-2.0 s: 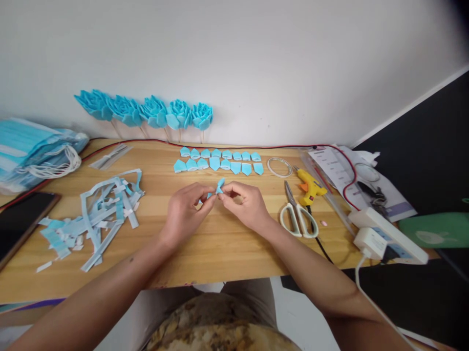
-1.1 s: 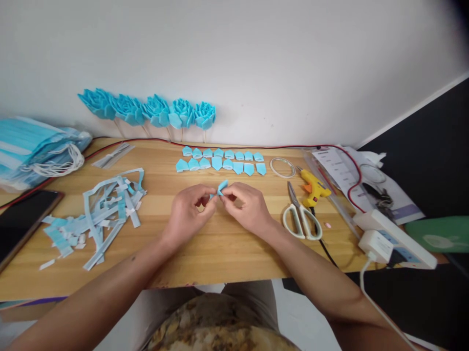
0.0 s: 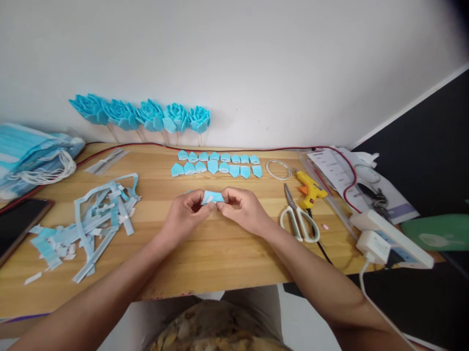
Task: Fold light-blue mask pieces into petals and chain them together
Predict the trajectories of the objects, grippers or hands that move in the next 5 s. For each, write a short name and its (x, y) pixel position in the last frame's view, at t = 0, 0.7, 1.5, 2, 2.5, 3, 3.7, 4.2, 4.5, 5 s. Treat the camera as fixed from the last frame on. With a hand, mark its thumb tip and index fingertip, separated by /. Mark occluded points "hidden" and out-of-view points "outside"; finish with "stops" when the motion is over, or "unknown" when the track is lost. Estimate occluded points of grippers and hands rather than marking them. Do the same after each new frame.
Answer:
single folded light-blue petal: (213, 198) (211, 195) (213, 200) (214, 200) (214, 198) (212, 196) (215, 187) (215, 191) stops
left hand: (215, 204)/(209, 209) (215, 202)/(209, 208) (214, 204)/(208, 212) (215, 205)/(205, 212) (217, 205)/(208, 210) (218, 204)/(210, 207) (204, 192)/(201, 193) (210, 200)/(213, 199) stops
right hand: (218, 206)/(227, 209) (217, 206)/(223, 209) (223, 208)/(228, 210) (224, 208)/(230, 212) (222, 204)/(230, 209) (220, 204)/(225, 210) (221, 195)/(225, 200) (218, 200)/(219, 203) stops

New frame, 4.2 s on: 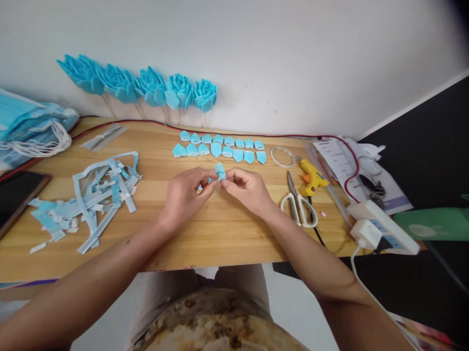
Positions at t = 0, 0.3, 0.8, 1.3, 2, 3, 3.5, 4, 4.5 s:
single folded light-blue petal: (220, 173) (220, 174) (220, 175) (225, 165) (217, 171) (217, 181) (216, 183) (215, 186) (219, 175)
left hand: (215, 181)/(217, 181) (216, 183)/(218, 183) (213, 181)/(217, 184) (184, 157)/(186, 161) (113, 170)/(114, 168) (215, 178)/(210, 187) (213, 178)/(208, 186) (214, 180)/(208, 187) (215, 180)/(217, 183)
right hand: (223, 182)/(224, 186) (222, 184)/(225, 188) (223, 184)/(226, 189) (230, 173)/(234, 179) (223, 179)/(226, 184) (224, 181)/(223, 185) (223, 183)/(223, 188) (222, 184)/(224, 189) (226, 178)/(226, 182)

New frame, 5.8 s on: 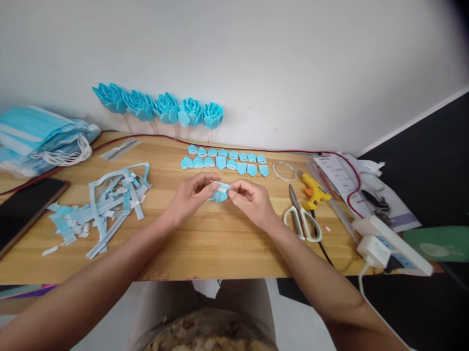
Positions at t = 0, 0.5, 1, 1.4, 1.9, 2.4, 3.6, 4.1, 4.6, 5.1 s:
single folded light-blue petal: (221, 191) (222, 196) (219, 193) (222, 188) (224, 189) (223, 192) (227, 183) (221, 190) (225, 194) (222, 200)
left hand: (219, 185)/(219, 185) (220, 194)/(216, 200) (220, 191)/(213, 196) (216, 185)/(214, 189) (219, 192)/(222, 192) (217, 192)/(221, 196) (150, 162)/(150, 166) (114, 181)/(107, 188) (115, 174)/(116, 180) (212, 193)/(213, 196)
right hand: (228, 193)/(229, 196) (226, 198)/(228, 201) (227, 194)/(226, 198) (229, 192)/(232, 197) (228, 194)/(228, 198) (228, 195)/(227, 199) (232, 188)/(234, 189) (228, 192)/(227, 188) (230, 190)/(224, 187) (227, 193)/(226, 184)

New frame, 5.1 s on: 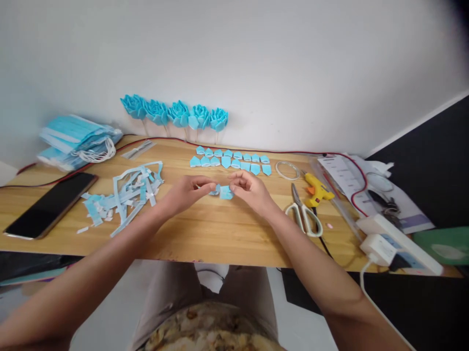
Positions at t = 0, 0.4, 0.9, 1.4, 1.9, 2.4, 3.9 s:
single folded light-blue petal: (226, 193) (226, 186) (225, 182) (234, 174) stops
left hand: (216, 185)/(217, 189) (218, 183)/(215, 193) (217, 179)/(215, 190) (203, 174)/(198, 182) (205, 178)/(201, 183) (204, 181)/(202, 185) (211, 180)/(207, 185)
right hand: (230, 187)/(229, 179) (238, 175)/(229, 176) (235, 178)/(234, 185) (243, 172)/(243, 177) (243, 171)/(243, 178) stops

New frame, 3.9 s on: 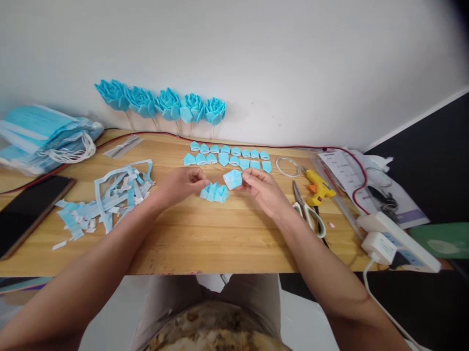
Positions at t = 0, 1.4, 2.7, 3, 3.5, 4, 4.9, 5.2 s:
single folded light-blue petal: (233, 179) (227, 189) (228, 201) (228, 201) (228, 202) (229, 202) (227, 206) (227, 201)
left hand: (209, 182)/(203, 187) (218, 182)/(211, 189) (210, 182)/(218, 181) (210, 184)/(217, 183) (212, 185)/(218, 185) (217, 181)/(223, 177) (218, 184)/(223, 181) (215, 171)/(225, 177)
right hand: (243, 174)/(242, 182) (237, 182)/(235, 187) (233, 191)/(234, 198) (233, 191)/(234, 197) (232, 192)/(234, 198) (233, 190)/(234, 197) (226, 197)/(226, 202) (225, 200)/(227, 202)

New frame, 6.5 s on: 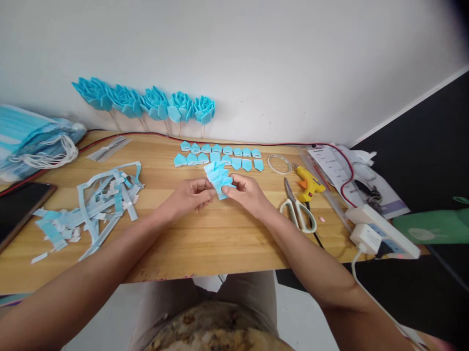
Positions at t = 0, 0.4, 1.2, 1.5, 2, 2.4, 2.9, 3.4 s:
chain of light-blue petals: (216, 175) (213, 175) (214, 177) (216, 175) (213, 175) (214, 178) (213, 176) (209, 192)
left hand: (220, 192)/(214, 196) (219, 192)/(210, 194) (215, 193)/(208, 196) (217, 192)/(212, 197) (215, 190)/(207, 196) (217, 194)/(210, 197) (215, 191)/(207, 198) (192, 175)/(190, 179)

